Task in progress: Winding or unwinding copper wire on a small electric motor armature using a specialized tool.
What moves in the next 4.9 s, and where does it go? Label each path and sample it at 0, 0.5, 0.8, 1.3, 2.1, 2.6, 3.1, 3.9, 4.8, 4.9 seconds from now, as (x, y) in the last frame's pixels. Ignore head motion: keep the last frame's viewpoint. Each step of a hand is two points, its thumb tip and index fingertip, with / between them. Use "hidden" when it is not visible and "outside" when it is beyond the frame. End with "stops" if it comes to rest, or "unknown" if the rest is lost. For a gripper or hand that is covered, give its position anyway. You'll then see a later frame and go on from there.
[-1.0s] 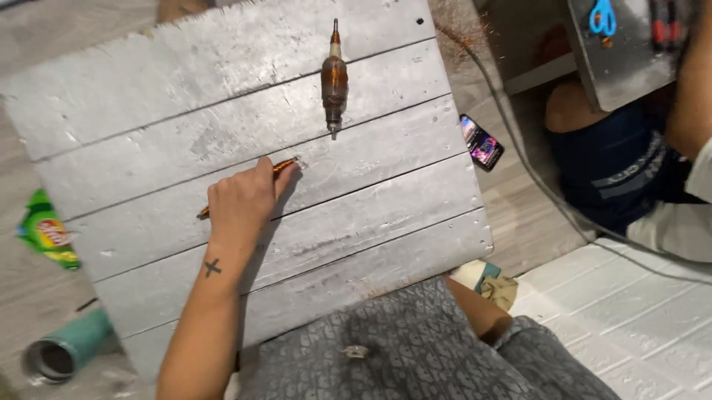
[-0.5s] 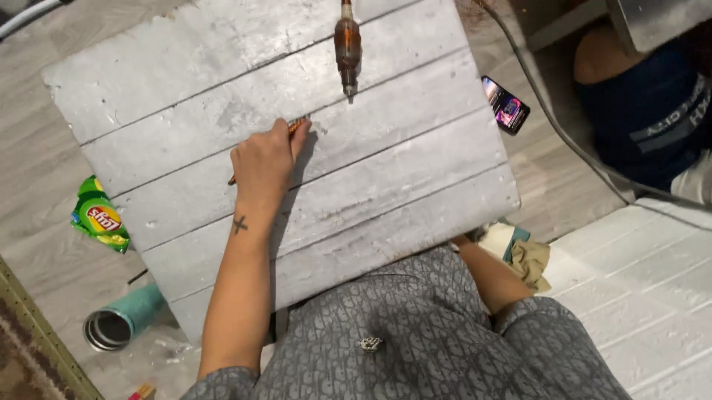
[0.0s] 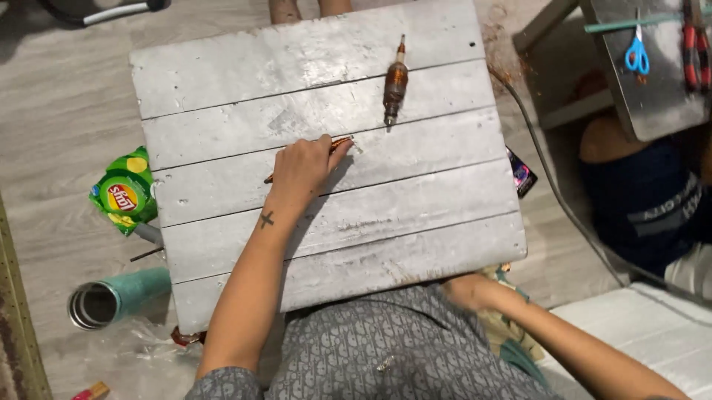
thick brown motor armature: (395, 83) (395, 83) (404, 124) (415, 103) (408, 123) (401, 133) stops
thin copper-wound rod: (310, 159) (297, 173) (261, 173) (249, 182) (283, 196) (278, 198) (296, 214) (295, 215) (308, 220) (305, 214)
left hand: (349, 142)/(322, 156) (335, 159)/(310, 178) (293, 151)/(271, 181) (278, 159)/(259, 197) (329, 188)/(295, 203) (321, 189)/(291, 206) (334, 211)/(311, 217) (332, 208)/(316, 220) (347, 216)/(327, 218) (342, 206)/(321, 210)
right hand: (437, 304)/(456, 306) (436, 138)/(416, 100) (422, 120)/(390, 111) (422, 122)/(412, 94) (407, 136)/(423, 116) (412, 136)/(393, 94) (350, 203)/(340, 204) (359, 201)/(345, 195) (351, 196)/(355, 196) (351, 203)/(355, 205)

